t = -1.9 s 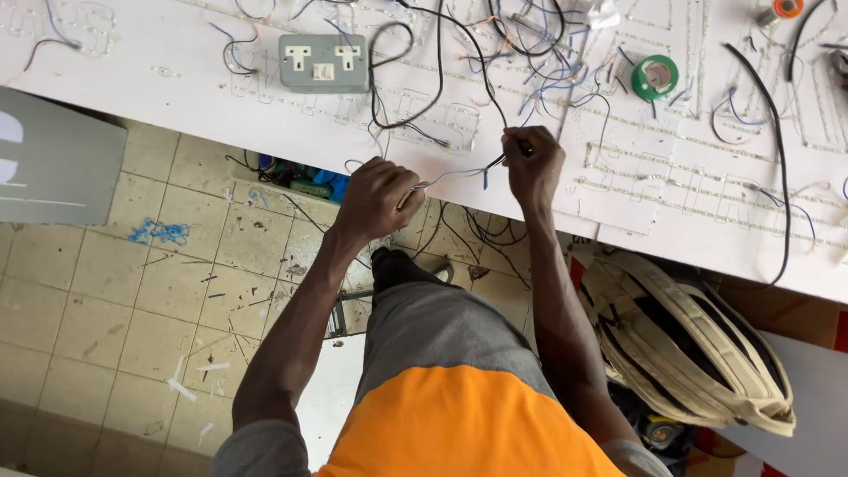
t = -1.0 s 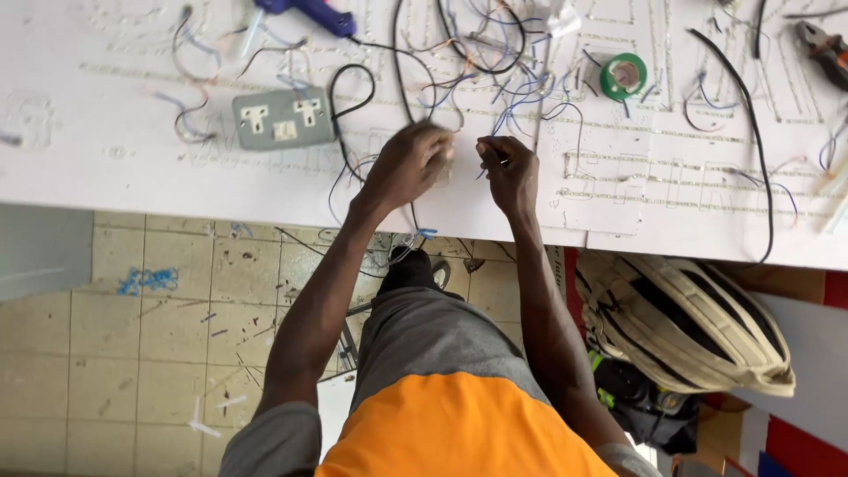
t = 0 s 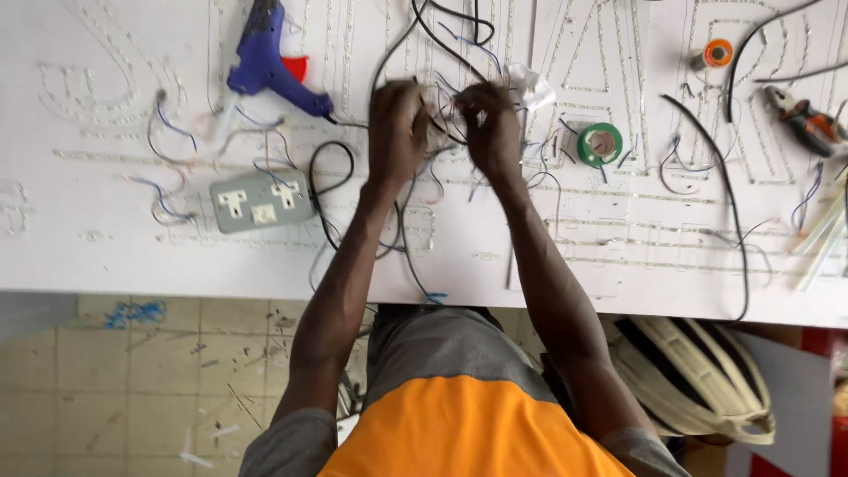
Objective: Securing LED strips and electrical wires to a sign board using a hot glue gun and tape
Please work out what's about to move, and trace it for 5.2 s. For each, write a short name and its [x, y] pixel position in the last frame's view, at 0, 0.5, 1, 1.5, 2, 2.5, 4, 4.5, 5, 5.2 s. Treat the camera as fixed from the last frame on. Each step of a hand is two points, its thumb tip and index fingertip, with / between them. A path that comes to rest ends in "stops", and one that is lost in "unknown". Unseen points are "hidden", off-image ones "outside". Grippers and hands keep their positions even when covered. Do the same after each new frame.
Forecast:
bunch of thin wire offcuts: [474, 117] [528, 116] [481, 101] [476, 94] [546, 90] [595, 117] [673, 149] [822, 167] [622, 154] [630, 154]
black cable length: [457, 56] [457, 56] [457, 56] [457, 56] [457, 56] [457, 56] [501, 84] [514, 90] [550, 92] [555, 93]
left hand: [428, 99]/[427, 96] [479, 105]/[471, 69] [463, 101]/[470, 89] [468, 119]/[482, 67] [534, 104]/[546, 56] [509, 141]/[535, 107] [516, 169]/[522, 140] [521, 113]/[519, 112] [584, 121]/[579, 122] [582, 119]/[583, 119]
right hand: [462, 100]/[455, 99] [536, 111]/[520, 96] [478, 104]/[483, 89] [474, 91]/[471, 90] [540, 104]/[538, 96] [602, 103]/[607, 91] [690, 126]/[667, 134] outside/[820, 135] [640, 129]/[622, 139] [653, 139]/[642, 142]

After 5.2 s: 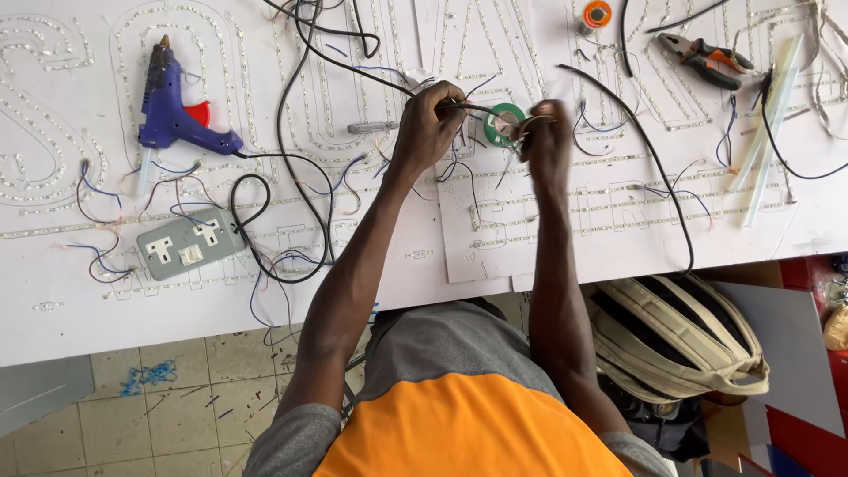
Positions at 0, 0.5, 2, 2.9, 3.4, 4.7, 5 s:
bunch of thin wire offcuts: [527, 130] [459, 124] [474, 124] [430, 117] [449, 111] [482, 116] [515, 117]
long black cable with blue-tipped end: [280, 126] [280, 126] [280, 126] [325, 103] [301, 86] [303, 68] [303, 68]
black cable length: [400, 89] [377, 88] [381, 34] outside outside [363, 52] [450, 19]
left hand: [463, 107]/[465, 107] [470, 127]/[467, 131] [338, 67]/[325, 45] outside outside [311, 71]/[311, 68] outside
right hand: [543, 111]/[534, 116] [461, 123]/[449, 113] [475, 83]/[475, 103] [423, 92]/[425, 116] [453, 83]/[438, 101] [484, 81]/[471, 90] [528, 88]/[513, 88]

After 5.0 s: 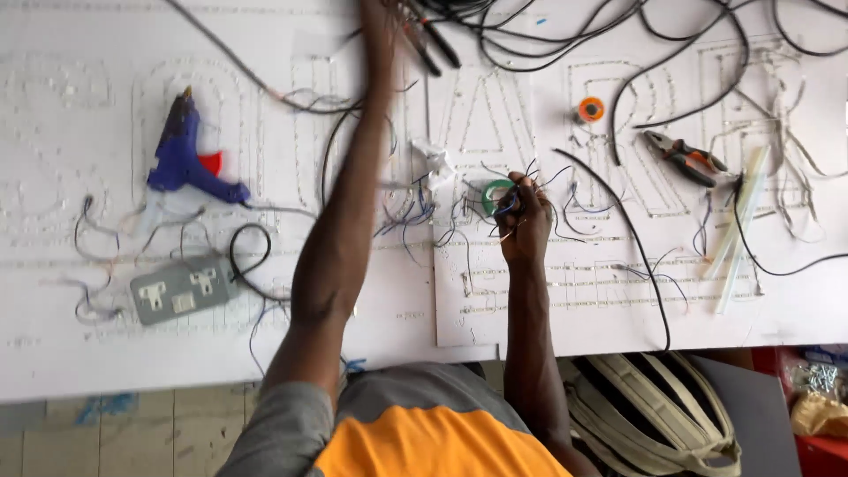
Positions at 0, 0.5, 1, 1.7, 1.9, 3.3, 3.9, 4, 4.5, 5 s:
bunch of thin wire offcuts: [511, 204] [505, 227] [472, 227] [440, 173] [425, 144] [414, 104] [458, 17] [445, 29] [419, 64] [490, 5]
long black cable with blue-tipped end: [326, 159] [326, 159] [369, 97] [265, 173] [250, 192] [254, 134] [264, 125] [256, 116] [244, 116] [225, 130]
black cable length: [452, 122] [570, 83] stops
black-handled wire stripper: [421, 29] [421, 29] [421, 29] [421, 29] [421, 29] [421, 29] [421, 29] [421, 29] [421, 29] outside
left hand: [386, 39]/outside [467, 131]/[476, 126] [390, 96]/[379, 80] [360, 98]/[367, 99] [347, 146]/[358, 149] [388, 121]/[368, 68] [410, 82]/[393, 50] [424, 73]/[394, 41] [404, 74]/[398, 61] [280, 88]/[322, 84]
right hand: [525, 179]/[511, 178] [514, 200]/[501, 202] [480, 201]/[466, 202] [441, 142]/[428, 135] [427, 110]/[413, 101] [410, 106]/[405, 107] [446, 34]/[450, 47] [442, 42]/[440, 49] [420, 79]/[426, 64] [488, 15]/[488, 16]

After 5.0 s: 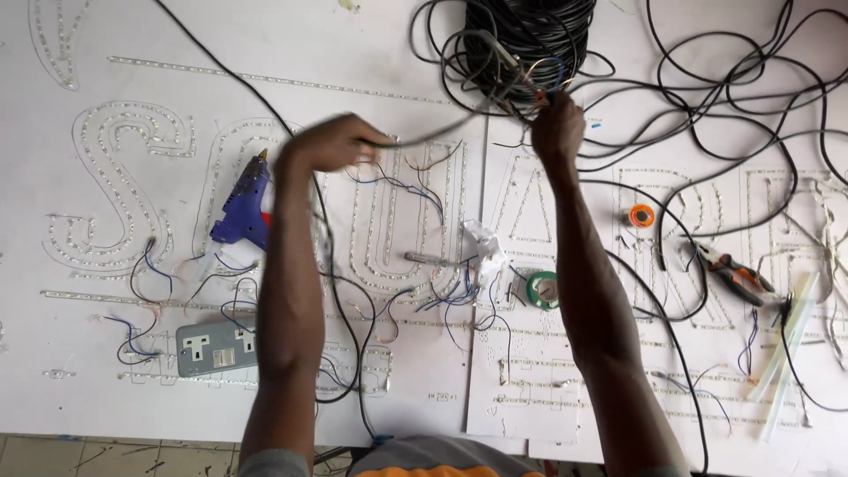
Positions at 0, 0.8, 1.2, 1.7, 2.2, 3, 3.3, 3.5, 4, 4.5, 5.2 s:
bunch of thin wire offcuts: [549, 93] [563, 171] [588, 181] [561, 182] [552, 188] [515, 216] [516, 214] [509, 210] [510, 211] [519, 241] [397, 263]
long black cable with blue-tipped end: [318, 199] [306, 186] [297, 180] [304, 181] [313, 200] [326, 229] [334, 241] [329, 218] stops
black-handled wire stripper: [517, 69] [528, 166] stops
left hand: [356, 151]/[393, 150] [406, 126]/[407, 100] [453, 144]/[464, 138] [433, 310]/[437, 312] unknown
right hand: [547, 101]/[545, 101] [571, 170]/[564, 172] [584, 166]/[578, 164] [563, 164]/[556, 158] [552, 169]/[545, 171] [515, 208]/[506, 199] [515, 203]/[506, 195] [507, 197]/[500, 189] [507, 196]/[500, 191] [533, 218]/[522, 204] [401, 269]/[397, 246]

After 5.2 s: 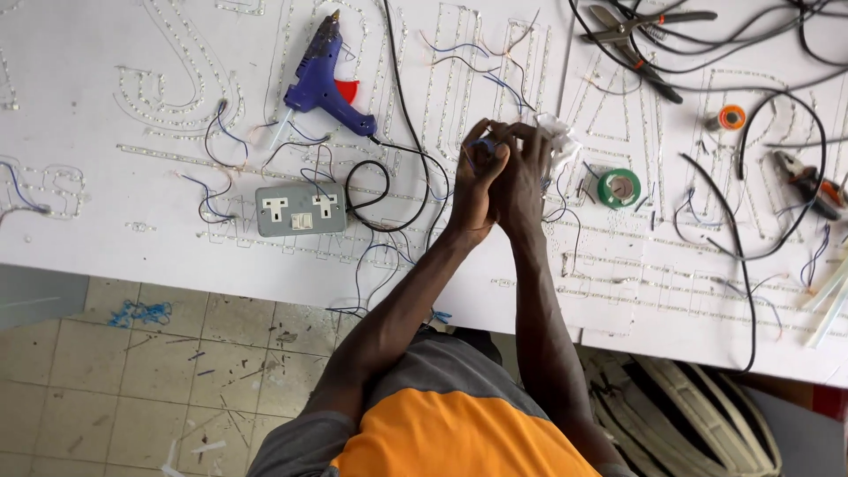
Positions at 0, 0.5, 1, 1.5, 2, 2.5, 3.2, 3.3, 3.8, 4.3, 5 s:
bunch of thin wire offcuts: [486, 148] [468, 164] [500, 186] [438, 158] [434, 147] [456, 142] [484, 202] [480, 199] [464, 199] [430, 183] [446, 191]
crumpled white tissue: [559, 139] [559, 139] [559, 139] [559, 139] [559, 139] [559, 139] [559, 139] [559, 139] [559, 139] [559, 139] [633, 123]
clear tester screwdriver: [502, 146] [502, 146] [502, 146] [502, 146] [502, 146] [502, 146] [502, 146] [502, 146] [502, 146] [491, 161] [655, 135]
left hand: [503, 147]/[486, 122] [462, 140]/[476, 135] [517, 193]/[501, 154] [416, 118]/[429, 107] [426, 113]/[434, 101] [461, 115]/[468, 117] [476, 163]/[499, 169] [486, 157]/[501, 166] [477, 183]/[484, 172] [423, 143]/[439, 143] [456, 153]/[466, 159]
right hand: [491, 154]/[490, 128] [468, 202]/[467, 169] [509, 182]/[515, 173] [478, 170]/[470, 157] [479, 68]/[475, 64] [467, 146]/[461, 145] [500, 173]/[502, 171] [482, 191]/[487, 183] [500, 204]/[498, 193] [492, 168]/[494, 155] [636, 147]/[634, 149]

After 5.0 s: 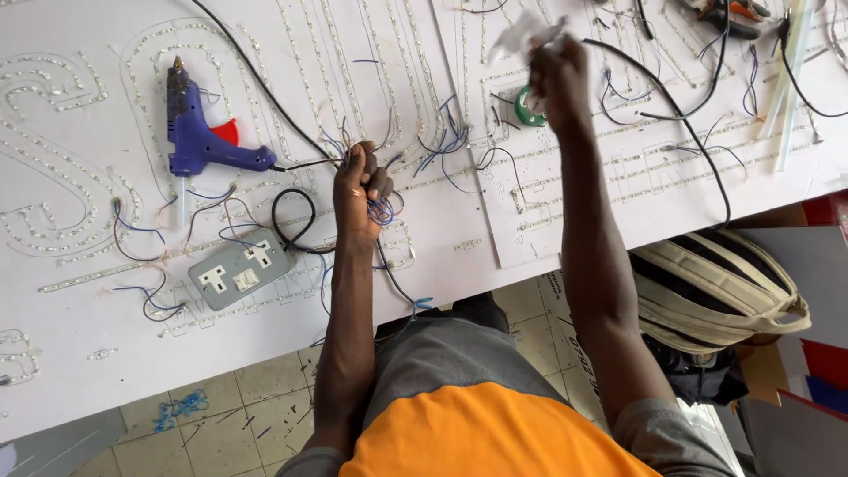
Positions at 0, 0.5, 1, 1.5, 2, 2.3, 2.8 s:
bunch of thin wire offcuts: [371, 188] [355, 197] [325, 203] [361, 200] [441, 221] [463, 227] [447, 245]
green tape roll: [529, 106] [529, 106] [537, 93] [509, 26] stops
crumpled white tissue: [522, 36] [586, 37] [586, 37] [581, 39] [601, 27] [507, 157] [507, 59]
clear tester screwdriver: [549, 37] [581, 78] [580, 68] stops
left hand: [361, 147]/[375, 149] [340, 150]/[354, 150] [311, 156]/[321, 158] [352, 157]/[360, 156] [429, 177]/[433, 176] [446, 189]/[452, 185] [426, 210]/[428, 208]
right hand: [536, 58]/[534, 61] [569, 88]/[583, 76] [525, 105]/[535, 72] [587, 45]/[585, 3] [595, 27]/[594, 12] [522, 158]/[509, 150] [517, 28]/[511, 21]

